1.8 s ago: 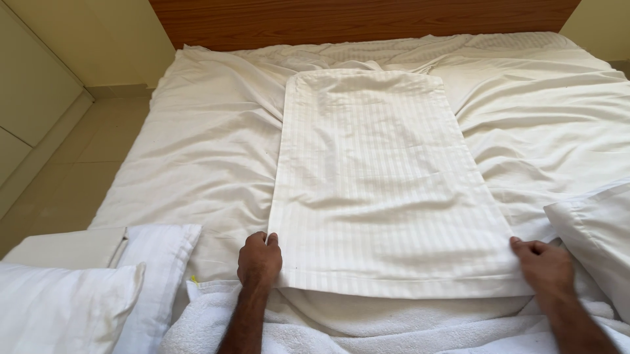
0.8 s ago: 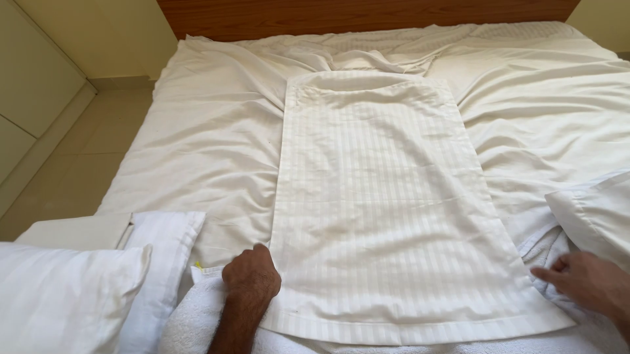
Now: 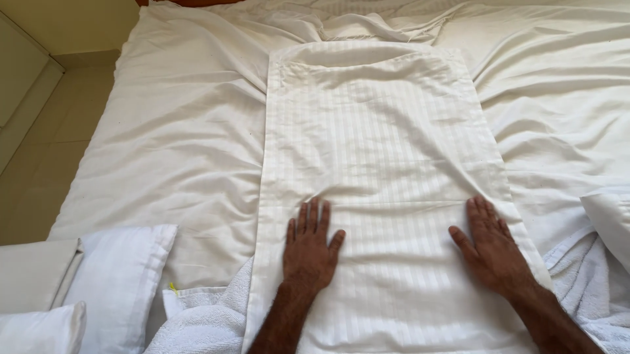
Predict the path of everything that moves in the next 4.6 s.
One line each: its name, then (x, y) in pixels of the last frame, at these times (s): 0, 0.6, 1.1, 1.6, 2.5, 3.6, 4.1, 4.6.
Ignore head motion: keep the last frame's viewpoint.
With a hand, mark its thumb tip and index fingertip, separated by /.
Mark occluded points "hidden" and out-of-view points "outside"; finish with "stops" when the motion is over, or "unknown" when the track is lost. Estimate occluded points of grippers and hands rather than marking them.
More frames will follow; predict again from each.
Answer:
white striped pillowcase: (379, 162) (378, 170) (382, 170) (383, 168) (380, 177) (385, 165) stops
left hand: (347, 234)/(329, 204) (321, 230)/(292, 208) (385, 269)/(376, 234) (358, 247)/(331, 217) (343, 246)/(316, 218) (332, 221)/(302, 195) (315, 222)/(285, 200) (310, 221)/(281, 200)
right hand: (452, 234)/(469, 202) (455, 237)/(486, 209) (408, 272)/(410, 232) (439, 253)/(450, 221) (448, 258)/(467, 229) (430, 235)/(448, 201) (448, 229)/(474, 202) (469, 224)/(500, 202)

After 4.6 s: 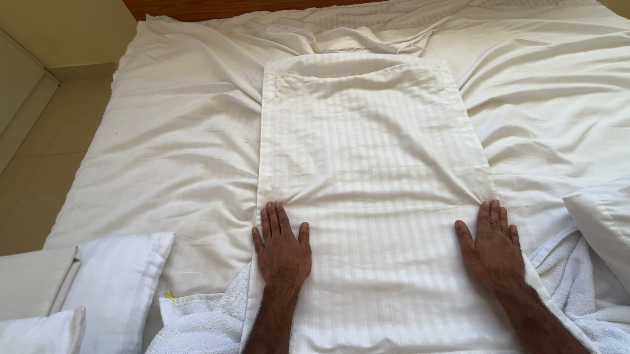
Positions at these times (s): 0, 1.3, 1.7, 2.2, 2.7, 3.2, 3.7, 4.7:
left hand: (305, 224)/(276, 204) (303, 238)/(272, 218) (294, 237)/(258, 220) (350, 265)/(333, 235) (349, 267)/(326, 237) (314, 250)/(281, 231) (347, 265)/(313, 242) (341, 272)/(312, 247)
right hand: (459, 224)/(489, 203) (441, 247)/(461, 217) (452, 245)/(477, 217) (439, 259)/(456, 227) (428, 276)/(440, 241) (454, 255)/(480, 230) (436, 265)/(454, 237) (443, 274)/(466, 244)

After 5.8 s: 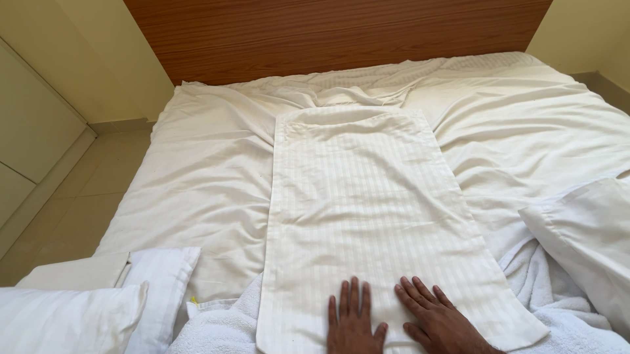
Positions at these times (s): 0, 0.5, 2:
left hand: (381, 313)/(352, 281) (348, 302)/(321, 273) (277, 254)/(259, 248)
right hand: (407, 322)/(408, 283) (432, 312)/(449, 274) (481, 244)/(498, 240)

